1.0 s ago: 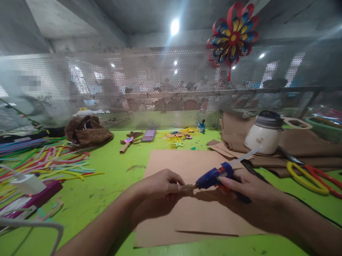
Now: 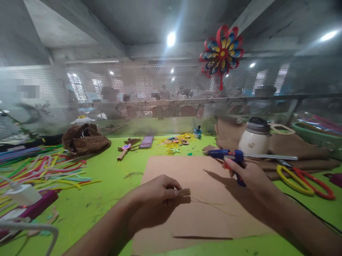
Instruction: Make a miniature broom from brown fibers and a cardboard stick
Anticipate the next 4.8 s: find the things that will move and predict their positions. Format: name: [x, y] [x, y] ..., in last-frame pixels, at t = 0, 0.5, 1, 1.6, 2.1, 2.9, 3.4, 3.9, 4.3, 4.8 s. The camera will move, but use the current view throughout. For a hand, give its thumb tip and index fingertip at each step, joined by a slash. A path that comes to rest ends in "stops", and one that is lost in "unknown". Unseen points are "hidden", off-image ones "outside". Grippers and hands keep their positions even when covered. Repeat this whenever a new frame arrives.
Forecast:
blue hot glue gun: [230, 156] [209, 158] [214, 162] stops
brown cardboard stick: [181, 193] [184, 193] [185, 194] [185, 192] [182, 215] [178, 209] [179, 212] [179, 230] [180, 235] [181, 235]
small piece of brown kraft paper: [202, 223] [202, 223] [202, 223] [202, 223] [196, 230] [196, 227] [193, 226] [197, 240] [196, 242] [197, 243]
left hand: [179, 199]/[179, 204] [184, 195]/[185, 200] [186, 195]/[186, 200] [183, 195]/[186, 196] [180, 215]/[184, 216] [181, 212]/[183, 215] [185, 214]/[183, 216] [185, 235]/[182, 233] [182, 239]/[182, 236] [181, 242]/[183, 238]
right hand: [226, 160]/[227, 171] [212, 162]/[206, 154] [218, 163]/[208, 155] [199, 186]/[192, 188] [203, 229]/[210, 235] [203, 219]/[208, 218] [201, 233]/[203, 237] [211, 239]/[213, 254] [212, 241]/outside [206, 240]/[210, 251]

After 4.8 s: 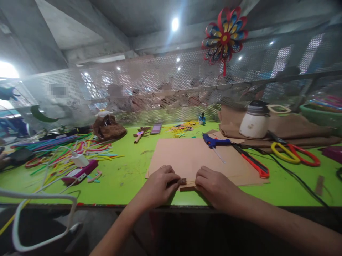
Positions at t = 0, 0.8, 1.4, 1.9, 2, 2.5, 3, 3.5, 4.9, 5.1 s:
small piece of brown kraft paper: [192, 187] [191, 187] [186, 187] [186, 184] stops
right hand: [198, 185]/[201, 191] [198, 185]/[200, 191] [191, 186]/[194, 192] [190, 182]/[194, 188] [191, 182]/[194, 188] [191, 184]/[194, 188] [191, 178]/[191, 182] [192, 179]/[192, 184] [190, 181]/[184, 177] [190, 181]/[185, 178]

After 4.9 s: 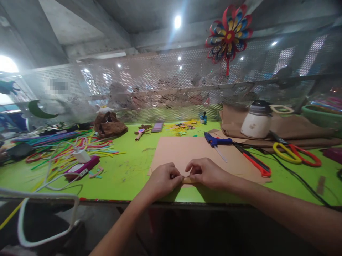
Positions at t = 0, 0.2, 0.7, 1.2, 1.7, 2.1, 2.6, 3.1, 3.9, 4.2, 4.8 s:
small piece of brown kraft paper: [188, 181] [188, 181] [188, 180] [189, 181] [189, 181] [191, 182] [197, 180] stops
left hand: [181, 178]/[179, 183] [181, 177]/[180, 183] [182, 177]/[180, 184] [181, 179]/[181, 185] [180, 181]/[183, 179] [181, 183]/[186, 183] [183, 181]/[185, 184] [184, 184]/[186, 181] [184, 180]/[185, 182] stops
right hand: [192, 178]/[186, 174] [192, 178]/[188, 175] [192, 178]/[187, 176] [190, 178]/[186, 176] [191, 178]/[186, 176] [191, 178]/[188, 177] [209, 178]/[211, 183] [212, 176]/[215, 181] [213, 174]/[214, 181] [211, 181]/[207, 180] [214, 179]/[216, 182]

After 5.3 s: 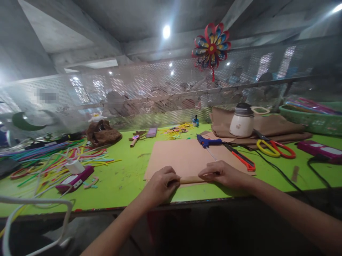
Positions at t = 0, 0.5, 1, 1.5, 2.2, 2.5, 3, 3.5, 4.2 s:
left hand: [179, 182]/[181, 183] [181, 182]/[180, 184] [180, 181]/[180, 181] [181, 179]/[179, 180] [180, 176]/[180, 182] [179, 176]/[181, 178] [177, 177]/[179, 179] stops

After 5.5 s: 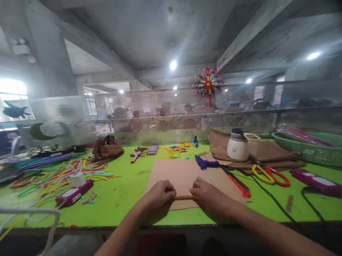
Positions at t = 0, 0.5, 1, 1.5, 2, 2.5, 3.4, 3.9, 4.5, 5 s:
right hand: [193, 197]/[196, 202] [191, 193]/[191, 197] [189, 191]/[190, 197] [190, 192]/[190, 197] [189, 196]/[187, 199] [185, 192]/[184, 197] [184, 192]/[181, 195] [187, 196]/[189, 199] [194, 196]/[197, 200] [195, 198]/[197, 200]

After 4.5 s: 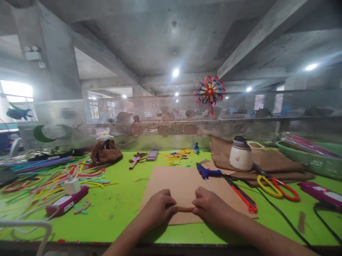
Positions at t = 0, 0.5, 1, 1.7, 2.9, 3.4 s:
small piece of brown kraft paper: [184, 209] [185, 211] [190, 209] [192, 209] [189, 210] [186, 210]
right hand: [195, 209]/[199, 214] [197, 212]/[199, 214] [202, 212]/[202, 211] [207, 210]/[206, 211] [203, 209]/[206, 218] [198, 207]/[201, 216]

